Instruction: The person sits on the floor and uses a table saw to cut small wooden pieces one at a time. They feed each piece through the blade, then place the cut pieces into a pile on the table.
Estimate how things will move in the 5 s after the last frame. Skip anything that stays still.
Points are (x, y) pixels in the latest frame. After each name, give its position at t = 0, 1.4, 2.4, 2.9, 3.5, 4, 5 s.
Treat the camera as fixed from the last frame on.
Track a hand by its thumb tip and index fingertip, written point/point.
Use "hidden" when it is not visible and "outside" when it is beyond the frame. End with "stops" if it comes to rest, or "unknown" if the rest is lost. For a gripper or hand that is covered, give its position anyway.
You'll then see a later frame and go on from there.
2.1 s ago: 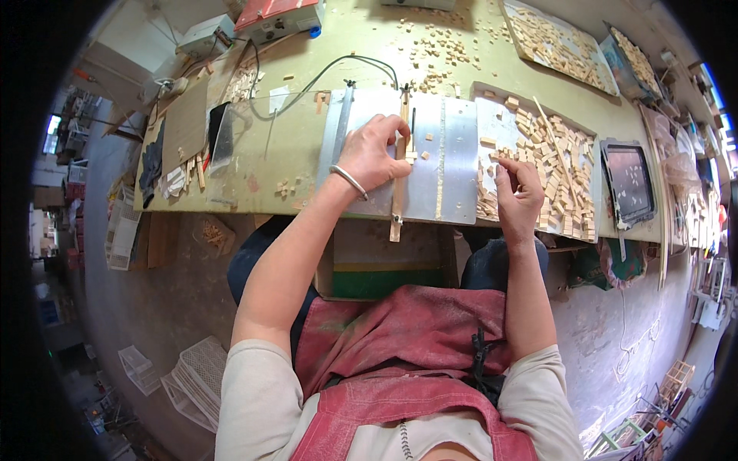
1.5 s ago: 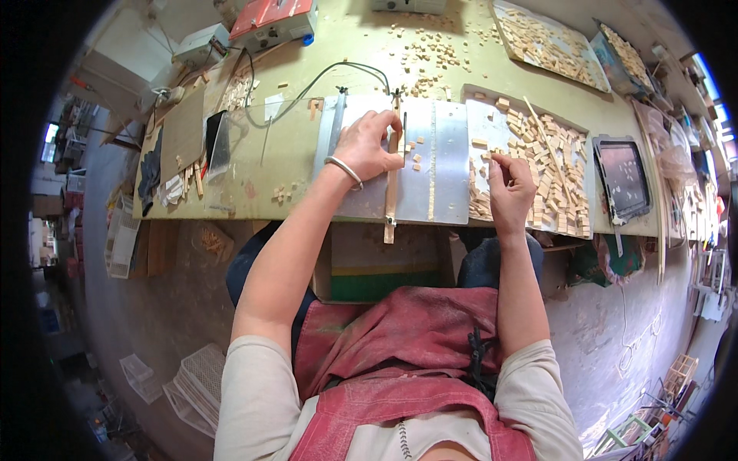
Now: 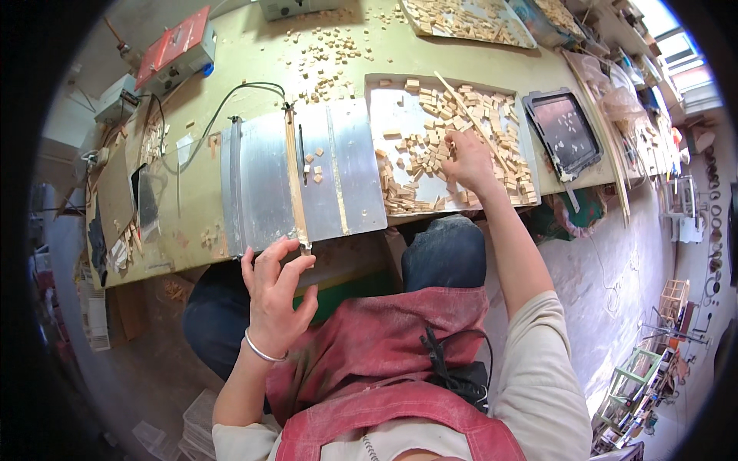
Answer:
row of small wooden blocks: (451, 150) hidden (322, 211) (321, 210) (316, 188) (314, 175) (315, 184)
left hand: (306, 289)/(308, 262) (305, 243)/(292, 207) (317, 225)/(310, 196) (318, 226)/(310, 197) (308, 204)/(301, 180) (307, 193)/(301, 169) (309, 203)/(301, 177)
right hand: (447, 160)/(449, 140) (340, 222)/(336, 193) (343, 224)/(337, 213) (340, 225)/(329, 198) (332, 202)/(322, 177) (330, 190)/(323, 164) (329, 191)/(326, 168)

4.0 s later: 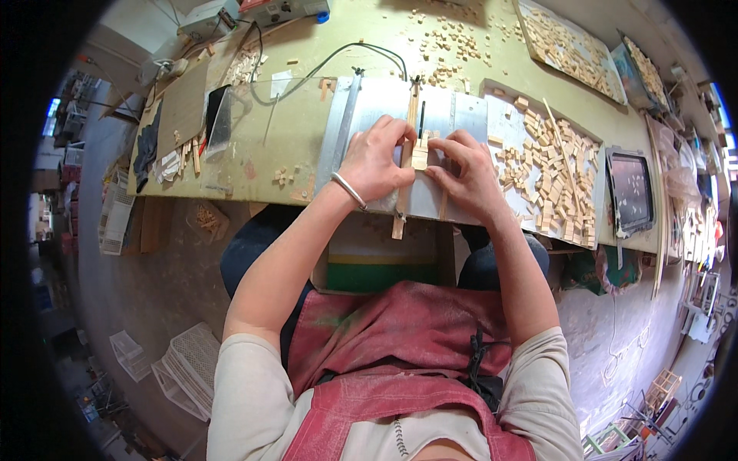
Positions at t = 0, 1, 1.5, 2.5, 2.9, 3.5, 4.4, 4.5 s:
row of small wooden blocks: (420, 153) (418, 162) (420, 172) (414, 173) (413, 172) (415, 162) (416, 137) (417, 134)
left hand: (407, 167)/(409, 143) (405, 178)/(406, 150) (397, 200)/(402, 176) (406, 185)/(407, 157) (409, 183)/(406, 157) (407, 177)/(407, 153) (410, 152)/(410, 126) (411, 149)/(410, 123)
right hand: (430, 172)/(430, 146) (429, 173)/(432, 150) (432, 184)/(434, 158) (423, 193)/(426, 178) (425, 189)/(418, 170) (443, 174)/(449, 152) (525, 166)/(534, 152) (527, 166)/(536, 153)

